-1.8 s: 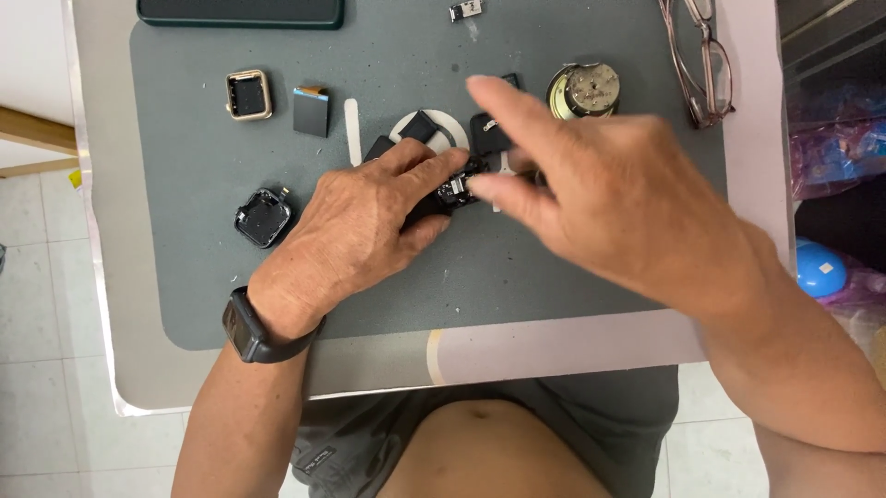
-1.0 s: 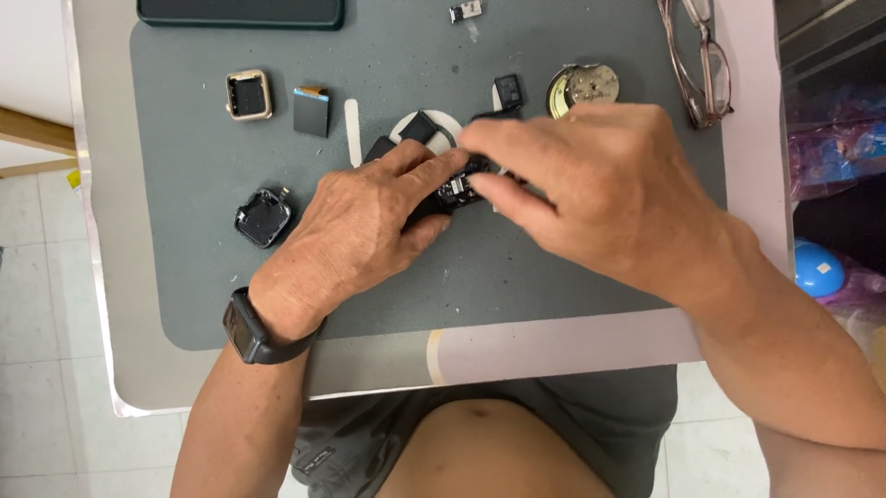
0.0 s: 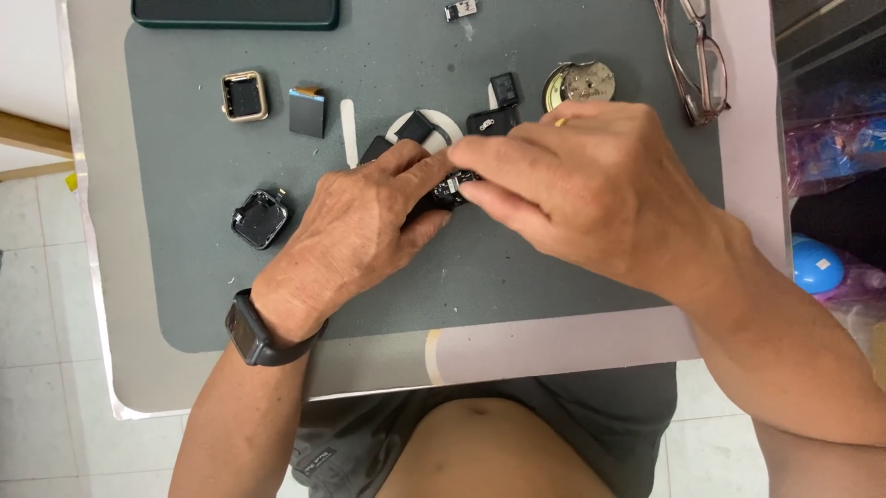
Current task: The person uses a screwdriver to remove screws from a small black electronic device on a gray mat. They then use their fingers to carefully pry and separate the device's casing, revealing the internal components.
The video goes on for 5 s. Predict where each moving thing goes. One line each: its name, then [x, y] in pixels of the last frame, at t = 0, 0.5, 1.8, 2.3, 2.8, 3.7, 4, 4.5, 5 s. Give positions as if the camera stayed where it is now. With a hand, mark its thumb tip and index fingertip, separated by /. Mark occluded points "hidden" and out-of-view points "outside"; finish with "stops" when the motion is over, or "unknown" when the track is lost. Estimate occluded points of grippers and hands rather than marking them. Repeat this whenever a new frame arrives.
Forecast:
small black opened electronic device: [450, 188] [436, 203] [435, 205] [451, 191] [446, 199] [449, 198] [453, 193] stops
left hand: [438, 216]/[457, 149] [441, 212]/[442, 180] [439, 214]/[439, 180] [439, 217]/[455, 164] [437, 217]/[447, 176] [438, 218]/[443, 177] [439, 217]/[441, 178] [442, 218]/[445, 174] [443, 218]/[445, 172]
right hand: [461, 168]/[466, 161] [487, 183]/[426, 176] [493, 177]/[425, 172] [477, 162]/[461, 156] [476, 167]/[455, 170] [485, 165]/[447, 162] [485, 167]/[455, 158] [488, 161]/[460, 159] [485, 159]/[457, 158]

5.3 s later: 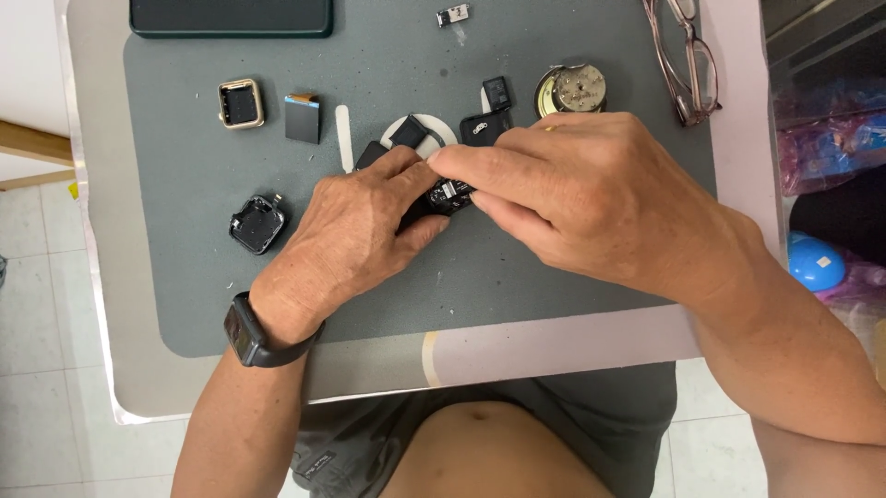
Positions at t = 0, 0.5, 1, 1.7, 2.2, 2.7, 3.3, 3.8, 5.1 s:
small black opened electronic device: [447, 194] [444, 197] [441, 199] [441, 202] [427, 209] [430, 208] [449, 193] stops
left hand: [437, 222]/[438, 176] [439, 219]/[448, 153] [438, 221]/[444, 155] [438, 220]/[442, 168] [437, 220]/[450, 161] [440, 219]/[449, 167] [440, 223]/[447, 153] [445, 220]/[438, 169] [446, 220]/[448, 155]
right hand: [475, 161]/[446, 160] [479, 187]/[432, 185] [465, 179]/[458, 177] [469, 176]/[442, 169] [503, 174]/[440, 177] [470, 187]/[429, 183] [493, 148]/[460, 156] [517, 172]/[442, 162] [482, 177]/[474, 168]

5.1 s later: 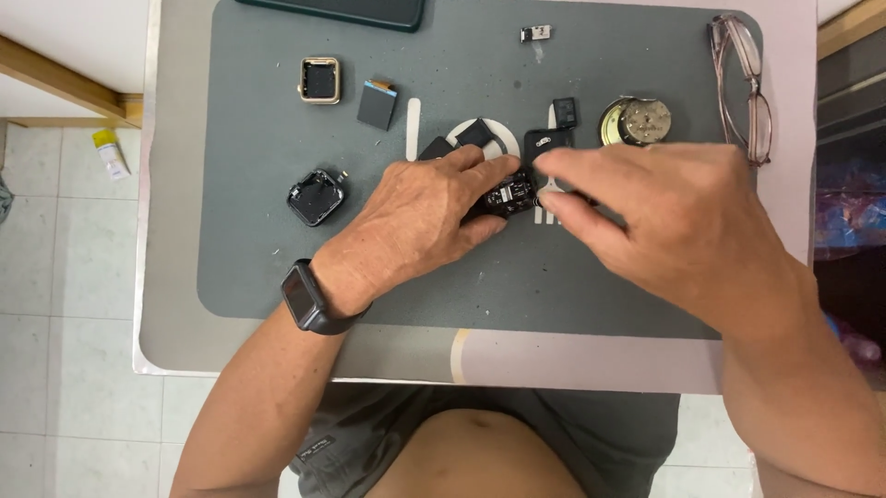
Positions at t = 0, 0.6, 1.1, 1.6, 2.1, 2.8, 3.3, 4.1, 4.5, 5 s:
small black screwdriver: hidden hidden [575, 205] [563, 206] [552, 206] [552, 211] [551, 202] [548, 188] hidden hidden
left hand: [496, 222]/[510, 161] [495, 222]/[513, 162] [494, 224]/[512, 158] [493, 225]/[516, 158] [495, 224]/[517, 159] [493, 223]/[519, 161] [497, 213]/[507, 149] stops
right hand: [555, 183]/[553, 173] [570, 215]/[529, 175] [573, 211]/[551, 149] [573, 212]/[539, 199] [552, 201]/[618, 240] [553, 212]/[625, 247] [577, 187]/[542, 187] [560, 181]/[551, 176] [577, 193]/[516, 170] [559, 188]/[525, 155]

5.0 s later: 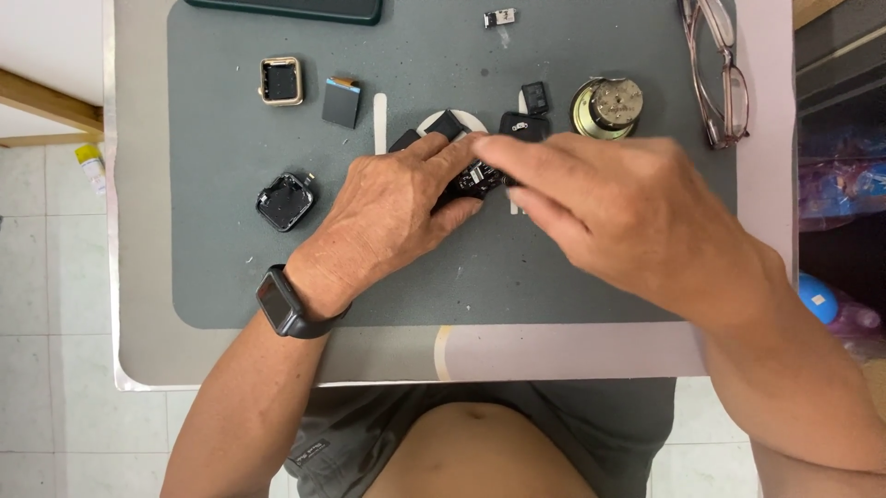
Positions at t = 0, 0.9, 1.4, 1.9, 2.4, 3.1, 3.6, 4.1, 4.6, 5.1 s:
left hand: [473, 202]/[478, 136] [473, 203]/[481, 135] [470, 203]/[475, 136] [463, 210]/[481, 137] [457, 213]/[487, 134] [460, 208]/[483, 145] [462, 200]/[488, 136] [465, 208]/[485, 140] stops
right hand: [527, 179]/[487, 148] [529, 172]/[489, 137] [547, 173]/[489, 142] [523, 166]/[526, 138] [556, 166]/[490, 127] [534, 176]/[482, 136] [546, 185]/[490, 182] [521, 179]/[500, 142] [551, 172]/[490, 140] [522, 166]/[511, 149]

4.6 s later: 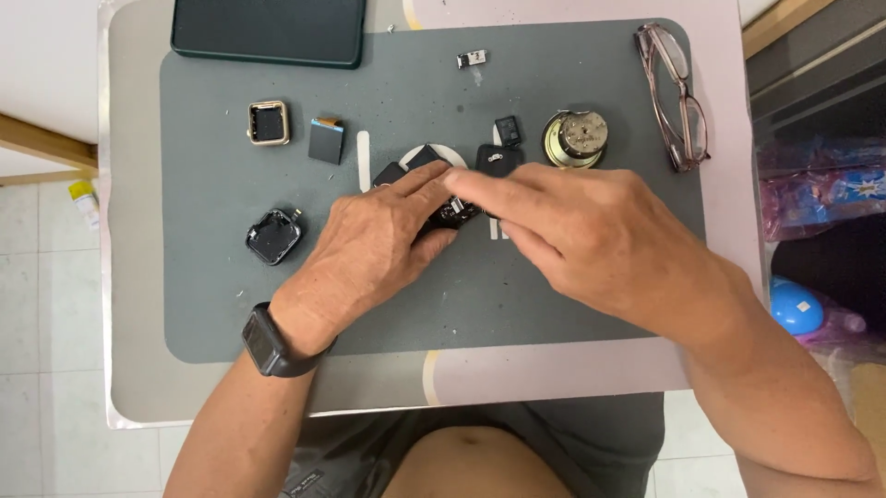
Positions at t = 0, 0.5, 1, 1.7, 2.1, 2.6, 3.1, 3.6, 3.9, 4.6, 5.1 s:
right hand: [517, 203]/[457, 178] [491, 198]/[478, 184] [516, 209]/[465, 174] [513, 203]/[473, 147] [508, 202]/[465, 179] [487, 192]/[481, 182] [506, 186]/[475, 172] [495, 204]/[476, 177] [507, 209]/[461, 182] [496, 198]/[485, 175] [512, 201]/[466, 180]

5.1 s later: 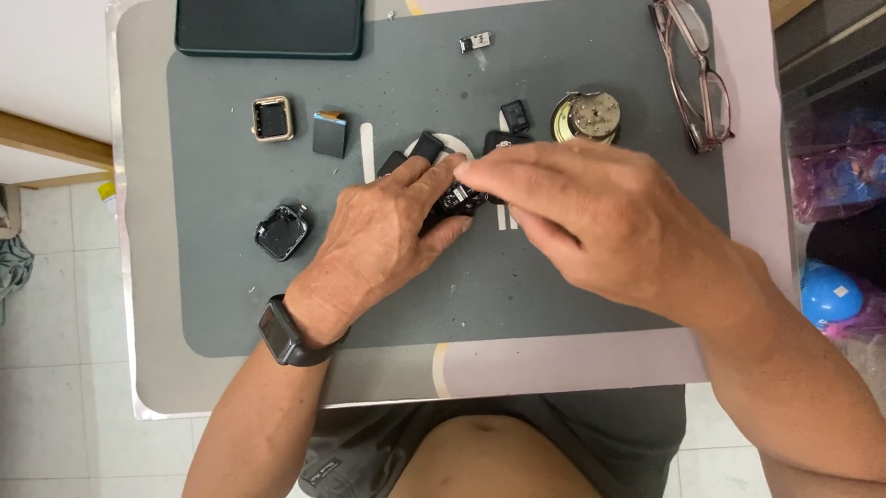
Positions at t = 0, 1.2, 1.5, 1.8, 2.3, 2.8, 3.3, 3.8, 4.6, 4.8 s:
right hand: [517, 190]/[466, 170] [521, 194]/[473, 166] [506, 182]/[487, 156] [504, 186]/[495, 172] [510, 193]/[468, 181] [510, 184]/[481, 164] [504, 185]/[483, 170] [515, 191]/[464, 175] [495, 164]/[485, 150] [518, 163]/[470, 154]

